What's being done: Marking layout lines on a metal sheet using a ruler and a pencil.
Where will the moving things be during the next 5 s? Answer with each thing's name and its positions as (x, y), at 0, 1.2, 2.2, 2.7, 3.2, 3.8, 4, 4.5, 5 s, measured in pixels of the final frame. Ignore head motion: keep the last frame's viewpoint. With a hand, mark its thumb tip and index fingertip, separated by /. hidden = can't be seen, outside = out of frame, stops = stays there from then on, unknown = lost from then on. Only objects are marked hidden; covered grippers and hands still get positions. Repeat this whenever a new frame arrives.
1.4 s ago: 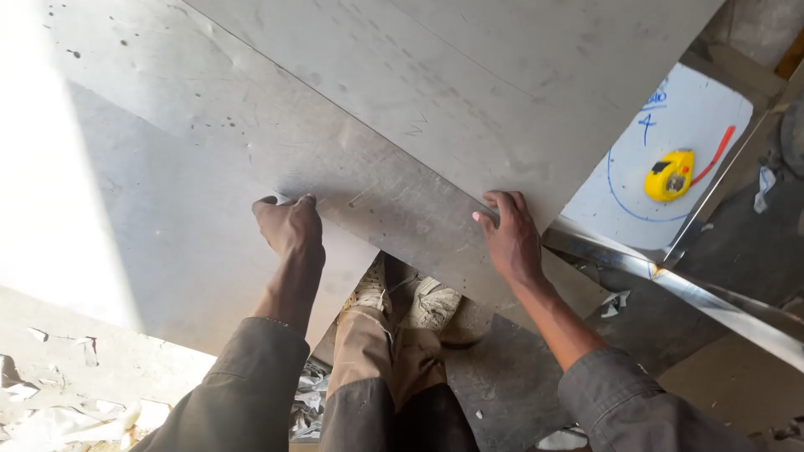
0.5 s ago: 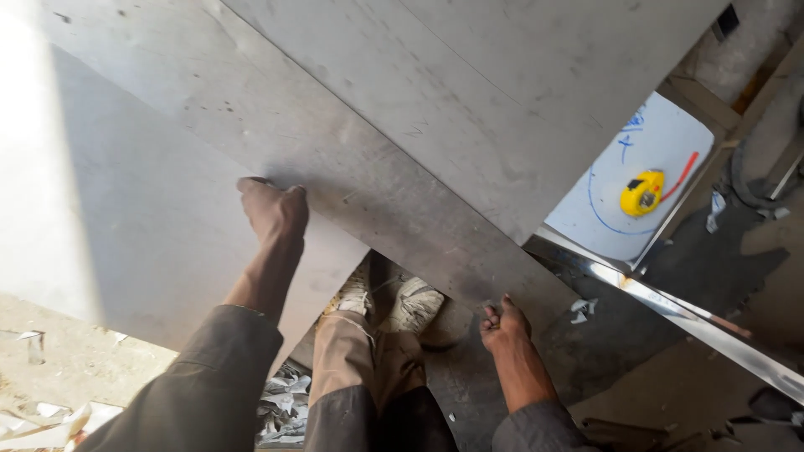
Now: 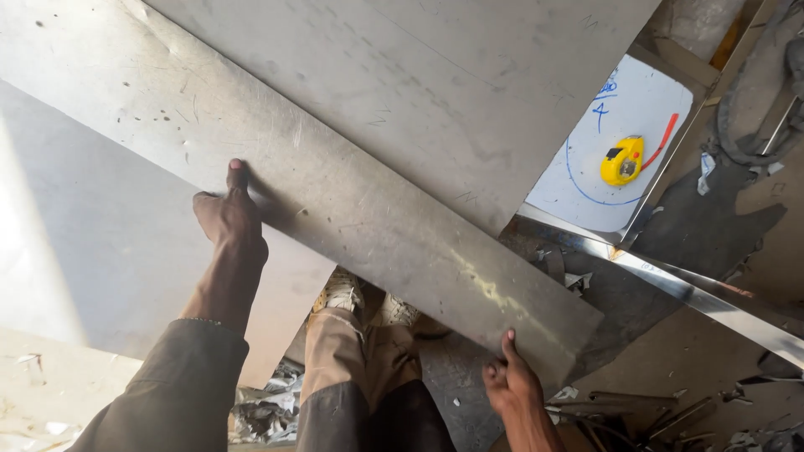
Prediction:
long metal strip ruler: (289, 169) (270, 123) (268, 102) (271, 111) (257, 104) (194, 81) stops
left hand: (231, 158)/(229, 198) (252, 147)/(235, 162) (208, 72)/(184, 23) (194, 74)/(189, 42) (209, 86)/(185, 37) (160, 49)/(74, 46) (157, 60)/(75, 45) (148, 85)/(72, 62) (149, 84)/(76, 54)
right hand: (505, 314)/(507, 324) (491, 282)/(497, 289) (459, 159)/(453, 160) (358, 119)/(363, 113) (357, 117)/(360, 112) (365, 120)/(366, 109) (365, 119)/(362, 105) stops

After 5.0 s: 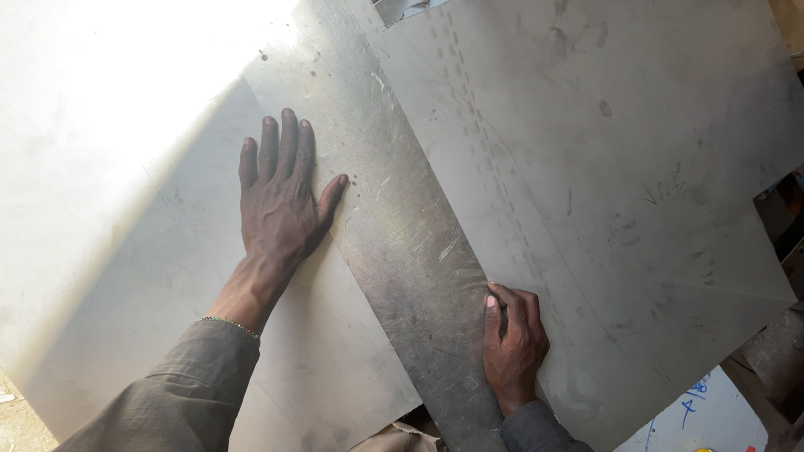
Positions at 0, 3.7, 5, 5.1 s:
long metal strip ruler: (373, 195) (430, 272) (379, 209) (393, 211)
left hand: (344, 175)/(305, 123) (362, 193)/(321, 140) (350, 182)/(305, 128) (356, 188)/(308, 132)
right hand: (493, 300)/(491, 287) (556, 440)/(561, 411) (595, 428)/(584, 411) (587, 421)/(590, 395)

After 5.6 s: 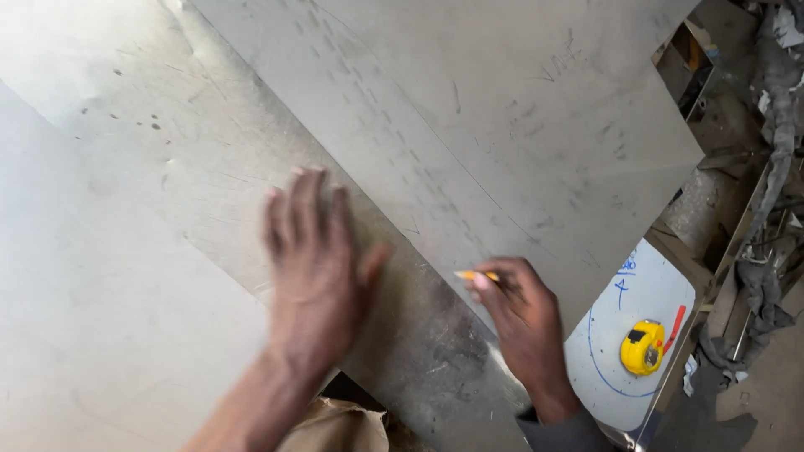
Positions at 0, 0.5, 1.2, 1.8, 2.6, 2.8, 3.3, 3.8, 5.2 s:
long metal strip ruler: (245, 176) (245, 176) (274, 205) (275, 214) (262, 211) (262, 211) (238, 198) (210, 156) (189, 139)
short yellow pencil: (477, 275) (424, 244) hidden hidden hidden hidden (464, 300) (324, 143) hidden
left hand: (386, 247)/(337, 184) (412, 288)/(359, 216) (407, 288)/(357, 220) (406, 288)/(351, 215) (407, 290)/(353, 219) (408, 289)/(349, 223) (413, 294)/(351, 209) (384, 284)/(349, 217) (355, 261)/(322, 210)
right hand: (479, 280)/(475, 273) (417, 243)/(411, 238) (465, 303)/(460, 295) (505, 358)/(500, 337) (430, 276)/(425, 272) (510, 367)/(502, 348) (456, 302)/(453, 294) (298, 139)/(299, 138) outside

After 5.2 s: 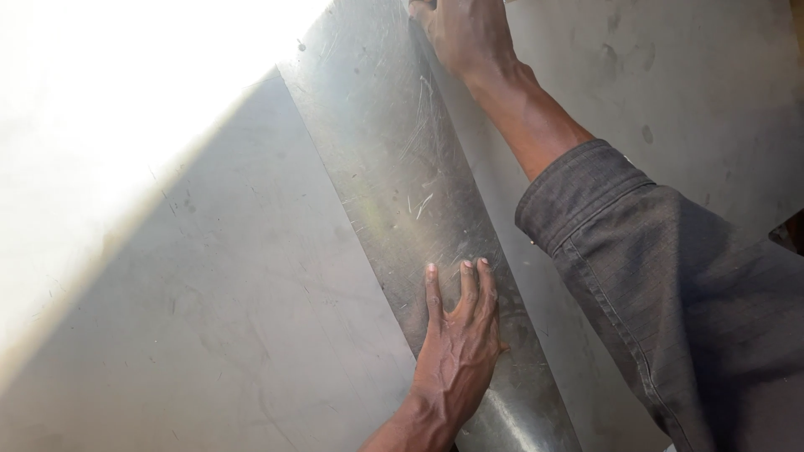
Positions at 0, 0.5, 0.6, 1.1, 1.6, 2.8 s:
long metal strip ruler: (396, 201) (407, 212) (413, 213) (440, 254) (466, 266) (451, 259)
short yellow pencil: hidden (500, 190) (520, 238) (605, 451) outside (599, 444)
left hand: (507, 348)/(487, 293) (507, 345)/(486, 286) (511, 348)/(486, 287) (512, 338)/(492, 278) (514, 329)/(497, 273) (518, 325)/(505, 273)
right hand: (423, 5)/(449, 9) (483, 190)/(485, 188) (513, 255)/(511, 254) (604, 451)/(587, 430) outside/(588, 439) outside/(591, 435)

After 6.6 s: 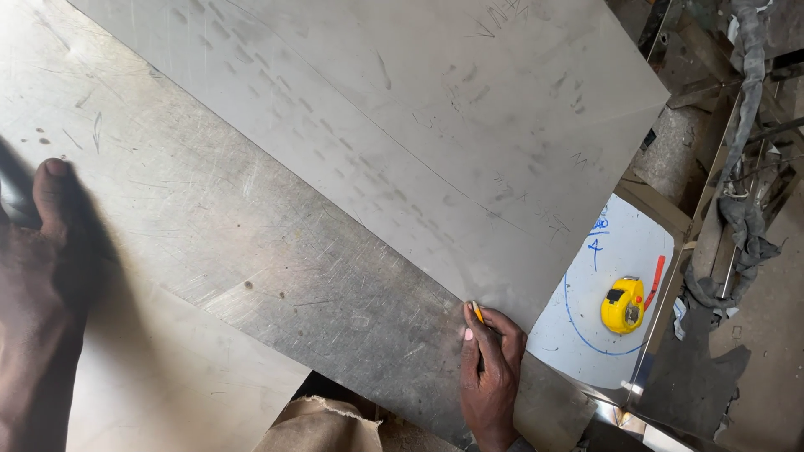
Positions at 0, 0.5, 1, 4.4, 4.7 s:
long metal strip ruler: (195, 207) (200, 207) (202, 205) (107, 157) (157, 154)

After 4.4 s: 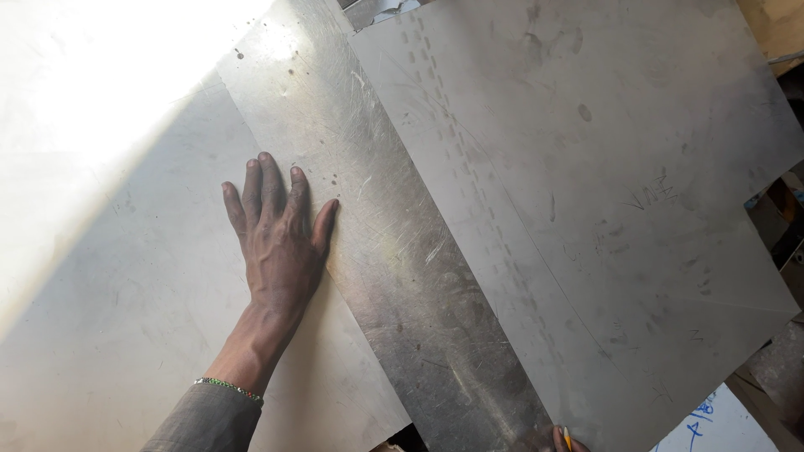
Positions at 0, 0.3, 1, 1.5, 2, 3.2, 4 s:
long metal strip ruler: (371, 207) (379, 209) (380, 229) (383, 232) (379, 231) (387, 251) (392, 249)
short yellow pencil: hidden (566, 439) (564, 437) (542, 386) (518, 331) (562, 415) outside
left hand: (332, 204)/(298, 173) (334, 204)/(298, 170) (333, 207)/(298, 167) (492, 346)/(443, 274) (487, 346)/(446, 272) (484, 346)/(437, 274) (486, 347)/(435, 271)

